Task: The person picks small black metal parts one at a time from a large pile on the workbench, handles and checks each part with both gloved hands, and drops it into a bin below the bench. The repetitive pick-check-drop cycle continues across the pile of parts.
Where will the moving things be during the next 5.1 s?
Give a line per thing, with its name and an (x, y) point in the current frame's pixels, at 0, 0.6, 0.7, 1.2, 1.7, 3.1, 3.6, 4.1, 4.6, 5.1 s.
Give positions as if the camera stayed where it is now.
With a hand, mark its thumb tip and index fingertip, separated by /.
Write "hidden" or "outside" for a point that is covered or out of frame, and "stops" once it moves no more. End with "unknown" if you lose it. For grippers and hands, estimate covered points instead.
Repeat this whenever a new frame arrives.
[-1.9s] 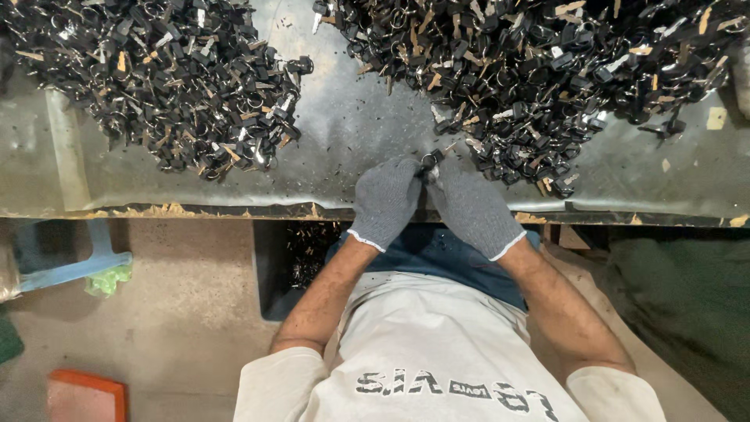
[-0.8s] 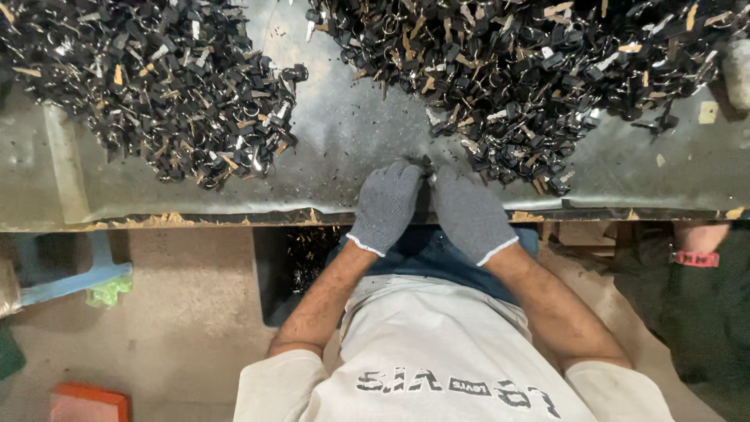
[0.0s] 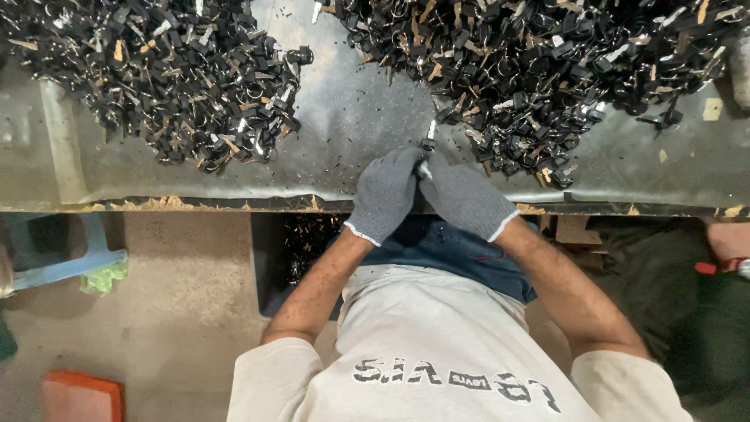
black-headed keys on a ring: (428, 145) (420, 163) (421, 162) hidden hidden hidden hidden hidden hidden hidden
black-headed keys on a ring: hidden hidden hidden hidden hidden hidden hidden hidden (458, 155) (425, 154)
small metal trimming tool: (423, 170) (418, 186) (417, 189) (412, 202) (429, 167) (434, 158) (427, 173) (433, 168) stops
left hand: (411, 177)/(414, 148) (417, 184)/(412, 184) (418, 184)/(413, 183) (401, 172)/(418, 140) (410, 172)/(410, 160) (411, 173)/(411, 150) (414, 182)/(410, 178) (387, 128)/(383, 119) (451, 160)/(445, 150) (419, 167)/(419, 158)
right hand: (426, 184)/(438, 158) (448, 186)/(452, 177) (440, 192)/(442, 178) (415, 215)/(425, 200) (429, 176)/(440, 168) (434, 168)/(449, 154) (426, 193)/(436, 179) (434, 177)/(447, 155) (452, 196)/(462, 187) (439, 171)/(451, 144)

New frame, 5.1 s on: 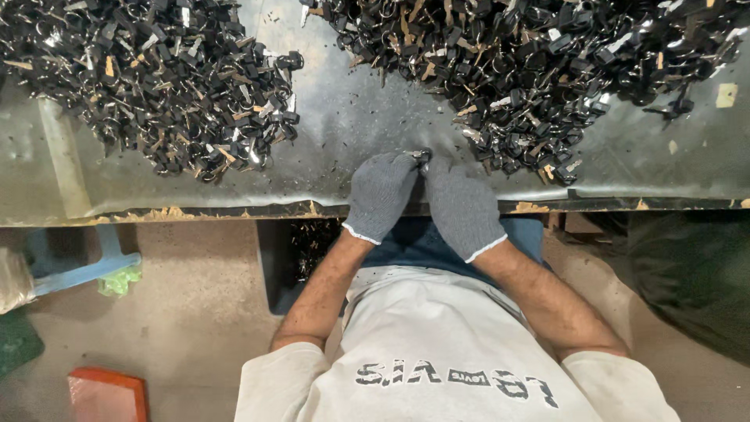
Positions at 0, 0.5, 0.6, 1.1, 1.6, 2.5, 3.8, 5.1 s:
small metal trimming tool: (427, 168) (426, 166) (434, 170) (426, 168) hidden hidden (426, 177) (442, 164)
left hand: (414, 171)/(414, 162) (416, 171)/(415, 159) (418, 171)/(405, 154) (412, 173)/(409, 154) (406, 176)/(414, 157) (410, 184)/(406, 179) (413, 150)/(429, 119) (414, 171)/(410, 159)
right hand: (435, 173)/(447, 146) (431, 180)/(436, 154) (436, 188)/(442, 156) (432, 183)/(439, 150) (430, 189)/(438, 177) (433, 186)/(440, 180) (427, 194)/(436, 169) (435, 179)/(448, 137)

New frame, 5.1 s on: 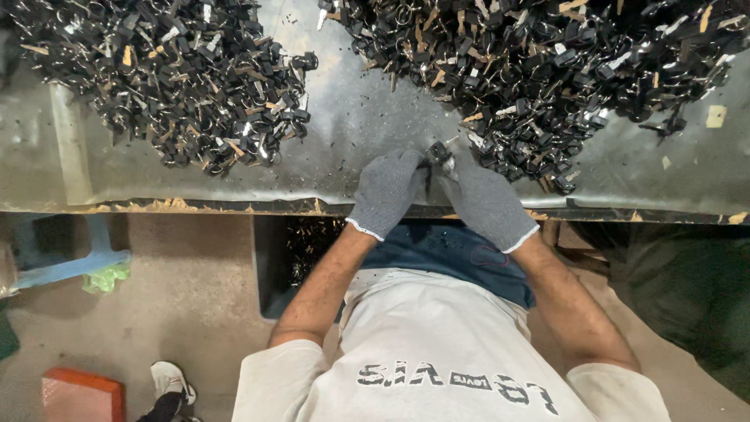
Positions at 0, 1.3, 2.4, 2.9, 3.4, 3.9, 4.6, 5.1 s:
black-headed keys on a ring: (437, 155) (435, 152) (420, 158) (432, 157) (429, 160) (437, 167) hidden hidden
small metal trimming tool: (449, 166) hidden hidden (441, 169) (429, 179) hidden hidden hidden
left hand: (421, 172)/(418, 160) (414, 178)/(419, 154) (415, 183)/(427, 163) (418, 185)/(419, 175) (419, 188)/(412, 187) (420, 187)/(412, 188) (413, 128)/(412, 126) (443, 167)/(444, 153)
right hand: (441, 181)/(456, 141) (443, 185)/(448, 170) (441, 185)/(446, 176) (440, 188)/(449, 151) (435, 182)/(442, 159) (443, 202)/(450, 179) (443, 195)/(452, 176) (452, 207)/(460, 185)

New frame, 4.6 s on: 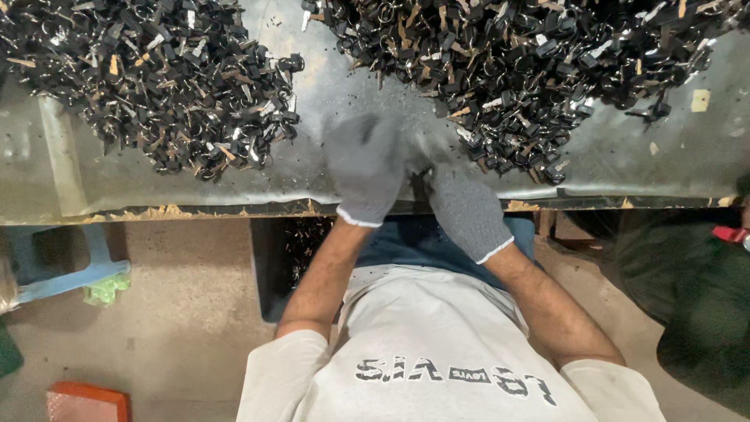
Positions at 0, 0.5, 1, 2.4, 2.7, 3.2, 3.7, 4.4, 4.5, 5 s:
small metal trimming tool: hidden hidden (447, 169) (436, 169) (425, 165) (426, 166) (428, 167) hidden hidden hidden
left hand: (399, 124)/(397, 122) (432, 161)/(432, 147) (418, 174)/(431, 154) (405, 176)/(409, 159) (406, 174)/(410, 163) (403, 179)/(410, 157) (405, 176)/(406, 164) (406, 182)/(413, 157) (405, 180)/(412, 154) (403, 179)/(408, 167)
right hand: (434, 189)/(442, 170) (444, 201)/(451, 179) (451, 180)/(459, 162) (434, 189)/(444, 161) (428, 181)/(441, 170) (436, 187)/(438, 175) (423, 175)/(434, 152) (431, 185)/(435, 173) (421, 191)/(425, 183) (432, 175)/(439, 157)

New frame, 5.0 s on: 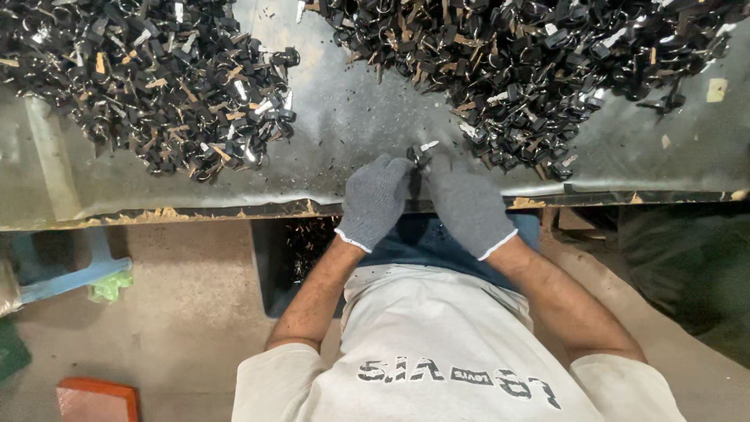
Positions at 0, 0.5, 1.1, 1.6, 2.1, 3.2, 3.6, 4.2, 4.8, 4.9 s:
left hand: (405, 178)/(410, 166) (421, 170)/(399, 137) (405, 171)/(405, 159) (401, 170)/(396, 147) (402, 173)/(403, 143) (412, 179)/(406, 179) (428, 83)/(418, 61) (420, 166)/(406, 132) (413, 169)/(413, 161) (413, 168)/(412, 160)
right hand: (435, 175)/(443, 155) (437, 196)/(440, 157) (429, 184)/(440, 153) (427, 182)/(432, 141) (431, 184)/(433, 175) (440, 175)/(448, 163) (428, 183)/(441, 165) (441, 188)/(453, 177) (434, 180)/(445, 158) (442, 165)/(452, 157)

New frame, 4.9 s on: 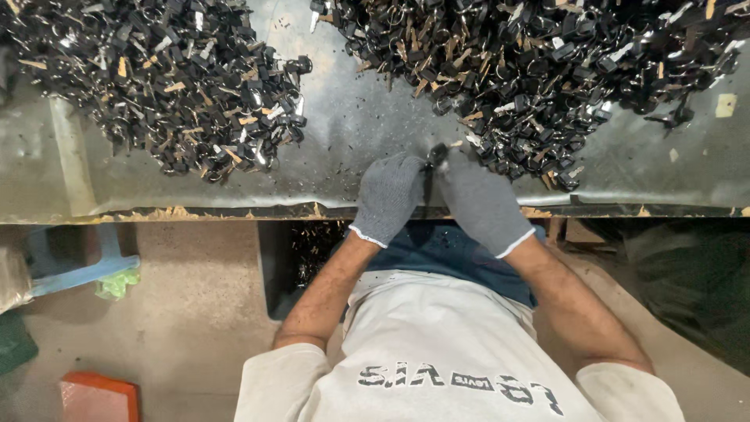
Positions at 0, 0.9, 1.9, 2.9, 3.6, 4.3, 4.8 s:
black-headed keys on a ring: (435, 157) (430, 159) (415, 158) (424, 156) hidden hidden hidden
black-headed keys on a ring: (442, 105) (442, 105) (442, 105) (442, 105) (446, 135) (422, 155) (438, 154)
small metal trimming tool: (444, 166) (440, 177) (453, 180) (435, 169) (440, 188) (452, 175) (447, 172)
left hand: (419, 175)/(418, 167) (417, 182)/(413, 177) (415, 180)/(407, 160) (406, 168)/(405, 157) (431, 134)/(433, 120) (420, 171)/(422, 149) (413, 177)/(419, 159)
right hand: (448, 173)/(458, 166) (442, 191)/(447, 165) (453, 195)/(466, 171) (439, 188)/(447, 155) (441, 203)/(447, 148) (453, 192)/(465, 174) (441, 178)/(448, 176)

